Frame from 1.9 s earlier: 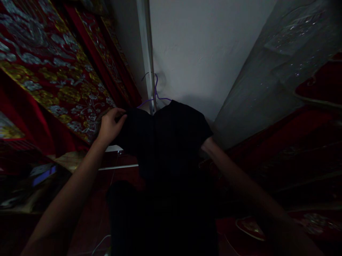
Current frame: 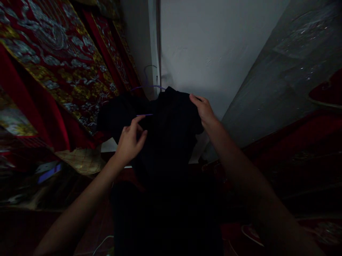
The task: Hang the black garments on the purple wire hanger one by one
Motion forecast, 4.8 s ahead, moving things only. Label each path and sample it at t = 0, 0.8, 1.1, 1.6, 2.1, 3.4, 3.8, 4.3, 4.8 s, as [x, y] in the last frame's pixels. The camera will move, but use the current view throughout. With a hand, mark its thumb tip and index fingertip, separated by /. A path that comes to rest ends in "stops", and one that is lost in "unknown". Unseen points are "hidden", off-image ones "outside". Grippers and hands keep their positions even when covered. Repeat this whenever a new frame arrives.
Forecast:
black zip-up garment: [163, 132] [162, 138] [162, 139] [162, 138] [161, 139] [160, 135] [163, 137] [159, 139] [154, 132]
purple wire hanger: [151, 94] [159, 104] stops
left hand: [146, 133]/[144, 118] [161, 160]/[158, 155] [163, 164]/[150, 151] [162, 166]/[149, 152] [162, 167]/[150, 153] [163, 149]/[161, 135] [162, 113]/[164, 115] [154, 111]/[156, 115] [144, 96]/[146, 99]
right hand: [188, 94]/[185, 100] [186, 143]/[185, 144] [161, 163]/[164, 167] [163, 163]/[164, 166] [163, 165]/[164, 169] [167, 112]/[168, 117] [167, 116]/[168, 123] [158, 117]/[162, 123] [158, 124]/[158, 130]

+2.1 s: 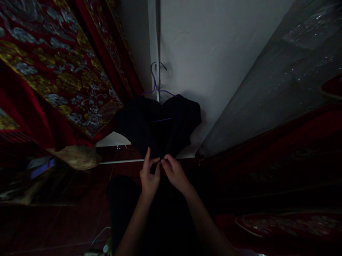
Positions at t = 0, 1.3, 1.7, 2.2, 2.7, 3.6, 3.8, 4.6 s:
black zip-up garment: [159, 134] [158, 130] [162, 132] [157, 134] [153, 127] [155, 138] [155, 137] [154, 129]
left hand: [160, 162]/[148, 148] [161, 145]/[159, 130] [161, 106]/[163, 109] [152, 103]/[155, 108] [140, 85]/[143, 89] [152, 105]/[151, 106] [148, 106]/[147, 108] [142, 92]/[140, 91]
right hand: [161, 161]/[162, 165] [166, 104]/[168, 111] [166, 109]/[168, 116] [157, 111]/[160, 117] [156, 118]/[156, 125] [152, 115]/[154, 119] [152, 117]/[152, 117] [156, 128]/[157, 130]

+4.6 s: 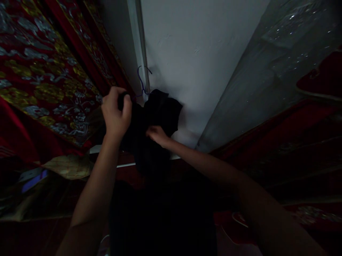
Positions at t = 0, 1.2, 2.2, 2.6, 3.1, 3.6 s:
black zip-up garment: [145, 134] [155, 172] [151, 162] [152, 161] [149, 148] [148, 153]
left hand: [128, 98]/[126, 97] [153, 154]/[153, 154] [130, 180]/[126, 185] [130, 179]/[129, 185] [117, 139]/[115, 141] unknown
right hand: [148, 131]/[149, 134] [154, 169]/[152, 162] [169, 110]/[165, 109] [166, 113]/[171, 123] [167, 114]/[175, 122] [168, 116]/[175, 123]

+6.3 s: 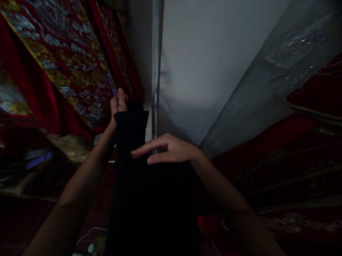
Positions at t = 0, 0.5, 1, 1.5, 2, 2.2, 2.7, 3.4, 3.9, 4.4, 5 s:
black zip-up garment: [134, 160] [132, 163] [160, 127] [150, 132] [150, 131] [149, 135] [157, 134] [155, 134] [156, 136] [149, 132] [155, 161]
purple wire hanger: [114, 96] [148, 121] [171, 87] [157, 102] stops
left hand: [120, 89]/[128, 101] [166, 111]/[168, 123] [121, 129]/[138, 127] [135, 144]/[136, 142] [139, 149]/[145, 151] [133, 153]/[123, 148] [162, 160]/[160, 155] [155, 149]/[158, 144] [162, 110]/[161, 112] [105, 124]/[113, 128] [152, 141]/[153, 145]
right hand: [149, 161]/[135, 152] [160, 140]/[167, 122] [177, 116]/[187, 95] [162, 137]/[164, 132] [152, 152]/[153, 159] [157, 154]/[156, 158] [160, 156]/[160, 164] [161, 106]/[160, 115] [162, 105]/[159, 115] [156, 144]/[155, 152] [165, 144]/[161, 151]

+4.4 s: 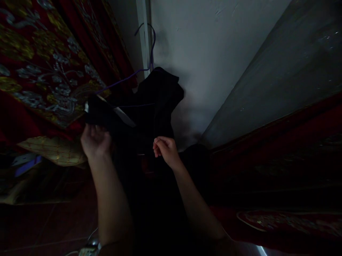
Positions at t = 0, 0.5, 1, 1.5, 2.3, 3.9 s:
black zip-up garment: [144, 124] [156, 162] [159, 165] [156, 141] [156, 140] [161, 123]
left hand: [85, 119]/[96, 124] [149, 137]/[151, 141] [155, 139]/[160, 130] [146, 148]/[142, 151] [119, 117]/[115, 117] [113, 86]/[115, 92]
right hand: [155, 139]/[155, 149] [166, 137]/[163, 146] [154, 140]/[154, 143] [159, 100]/[161, 108] [180, 107]/[184, 114] [213, 79]/[194, 88]

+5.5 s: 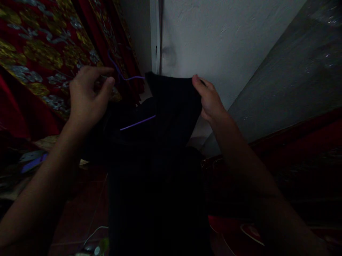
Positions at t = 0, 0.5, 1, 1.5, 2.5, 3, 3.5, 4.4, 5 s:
black zip-up garment: [158, 135] [162, 131] [162, 131] [159, 132] [161, 130] [160, 131] [159, 129] [164, 129] [153, 121]
purple wire hanger: [131, 89] [159, 85] [159, 87] [157, 89] stops
left hand: [112, 80]/[113, 72] [160, 128]/[159, 108] [159, 139]/[160, 135] [162, 148]/[161, 149] [164, 153]/[159, 143] [164, 154]/[163, 146] [162, 151]/[164, 148] [167, 98]/[167, 93] [105, 75]/[110, 80]
right hand: [194, 72]/[182, 84] [222, 89]/[208, 88] [214, 93]/[198, 94] [175, 144]/[174, 143] [164, 149]/[165, 151] [165, 149]/[166, 153] [166, 143]/[163, 147] [173, 91]/[171, 102] [163, 121]/[163, 126]

